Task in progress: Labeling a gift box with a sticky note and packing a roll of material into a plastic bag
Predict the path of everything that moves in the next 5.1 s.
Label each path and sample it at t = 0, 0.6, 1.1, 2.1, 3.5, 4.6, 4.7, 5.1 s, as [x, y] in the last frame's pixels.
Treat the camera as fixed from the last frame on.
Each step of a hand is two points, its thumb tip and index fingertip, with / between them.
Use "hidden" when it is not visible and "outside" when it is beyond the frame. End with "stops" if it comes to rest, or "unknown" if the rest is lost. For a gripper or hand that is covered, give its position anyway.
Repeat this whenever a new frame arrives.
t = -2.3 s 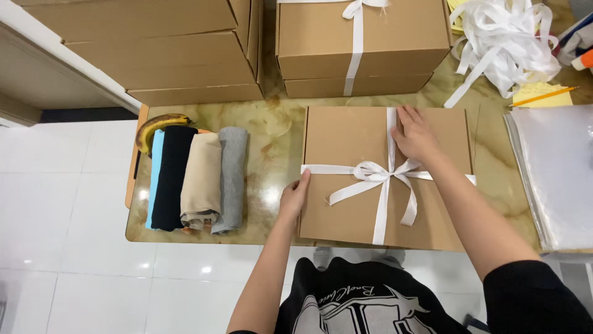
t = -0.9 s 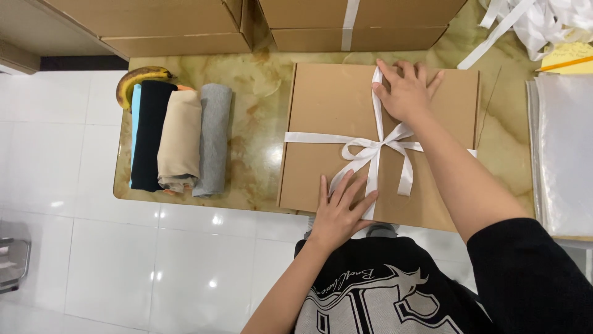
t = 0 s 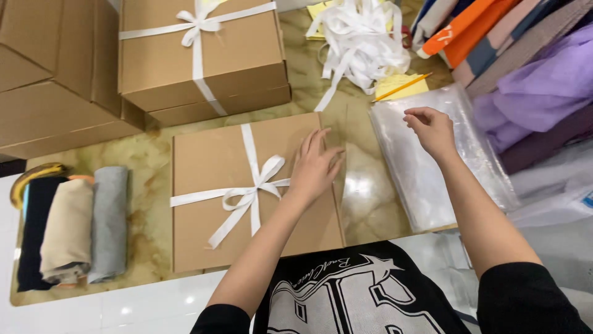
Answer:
yellow pencil: [401, 87] [391, 94] [410, 79] [427, 95] [408, 94] [390, 88] [380, 99] [379, 105]
yellow sticky note: hidden hidden hidden [392, 98] [381, 91] [349, 102] [346, 103] [333, 119]
left hand: [339, 162]/[340, 153] [363, 132]/[363, 127] [376, 110]/[372, 106] [391, 102]/[383, 95] [377, 94]/[377, 92] [338, 104]/[331, 94] [337, 104]/[328, 96] [321, 122]/[310, 112]
right hand: [405, 118]/[404, 112] [411, 92]/[405, 83] [418, 80]/[418, 77] [410, 90]/[419, 89] [395, 87]/[396, 81] [375, 97]/[376, 93] [363, 119]/[370, 106] [362, 118]/[362, 112]

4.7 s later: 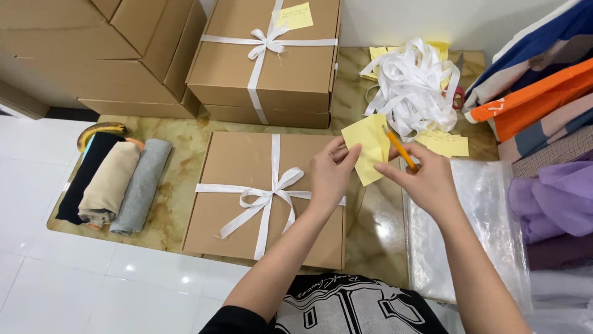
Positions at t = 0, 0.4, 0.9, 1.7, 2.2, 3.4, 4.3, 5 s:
yellow pencil: [404, 154] [402, 159] [354, 159] [327, 155] [362, 148] [332, 148] [319, 160] [315, 158]
yellow sticky note: [368, 148] [353, 159] [316, 180] [297, 160] [334, 157] [300, 158] [304, 152] [304, 152]
left hand: [358, 147]/[354, 137] [338, 159]/[334, 146] [289, 166]/[293, 152] [269, 150]/[274, 151] [296, 177]/[302, 170] [283, 157]/[280, 151] [285, 165]/[278, 144] [285, 166]/[278, 145]
right hand: [379, 168]/[390, 158] [380, 167]/[382, 161] [331, 162]/[333, 155] [307, 150]/[311, 153] [344, 154]/[352, 157] [320, 127]/[307, 133] [290, 155]/[292, 152] [287, 153]/[287, 150]

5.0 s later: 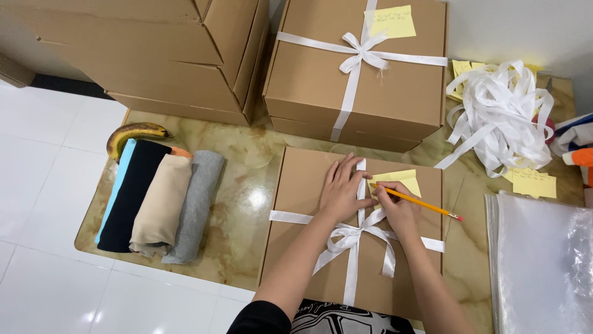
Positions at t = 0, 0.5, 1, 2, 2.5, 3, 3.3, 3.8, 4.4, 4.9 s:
yellow pencil: [417, 201] [421, 202] [423, 202] [437, 199] [427, 206] [430, 203] [432, 204] stops
right hand: [378, 189]/[377, 184] [382, 191]/[382, 188] [383, 189]/[382, 187] [397, 183]/[395, 178] [388, 190]/[389, 183] [391, 188]/[391, 183] [392, 190]/[392, 185] [395, 189]/[395, 184] stops

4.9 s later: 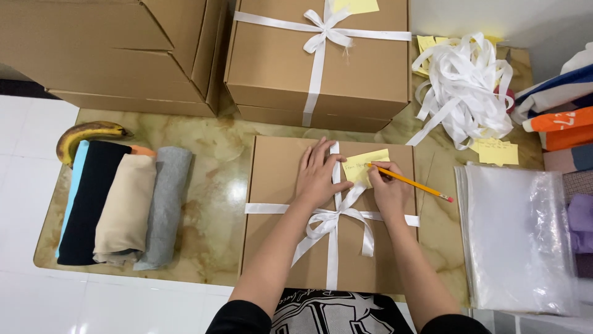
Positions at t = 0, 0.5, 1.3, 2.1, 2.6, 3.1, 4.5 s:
yellow pencil: [410, 182] [410, 182] [418, 180] [413, 181] [415, 180] [418, 181] [423, 181]
right hand: [374, 170]/[372, 165] [375, 170]/[374, 166] [379, 169]/[379, 164] [380, 167]/[379, 164] [381, 169]/[381, 165] [383, 167]/[384, 164] [390, 166]/[391, 162]

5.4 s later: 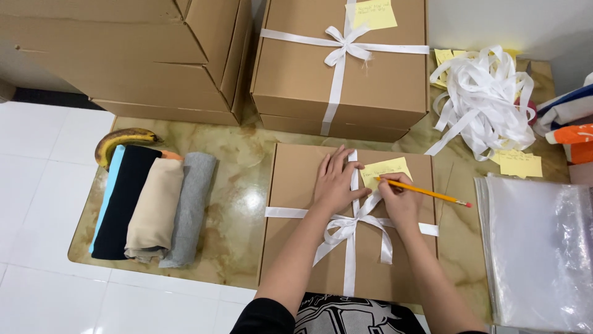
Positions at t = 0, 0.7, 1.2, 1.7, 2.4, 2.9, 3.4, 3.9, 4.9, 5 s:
yellow pencil: [422, 191] [413, 194] [417, 194] [449, 190] [422, 193] [421, 192] [422, 192] [422, 194] [425, 194] [427, 193]
right hand: [382, 183]/[382, 177] [376, 184]/[374, 179] [379, 185]/[377, 180] [404, 175]/[403, 171] [383, 185]/[382, 180] [381, 185]/[381, 181] [384, 185]/[383, 181] [385, 184]/[384, 180] stops

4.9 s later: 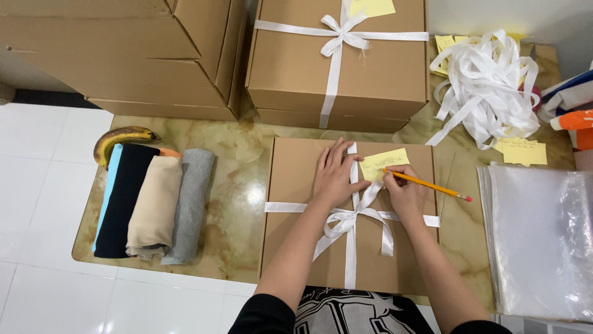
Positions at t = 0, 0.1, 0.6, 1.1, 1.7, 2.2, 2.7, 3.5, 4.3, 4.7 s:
yellow pencil: [425, 184] [428, 183] [429, 184] [430, 183] [429, 184] [434, 183] [436, 184] [439, 184] [445, 180] [444, 181]
right hand: [387, 174]/[386, 170] [389, 175]/[388, 171] [391, 174]/[389, 170] [393, 174]/[391, 170] [393, 173]/[392, 169] [395, 172]/[395, 169] [396, 174]/[394, 171] [401, 173]/[400, 171] [402, 172]/[402, 167] [404, 171]/[403, 166]

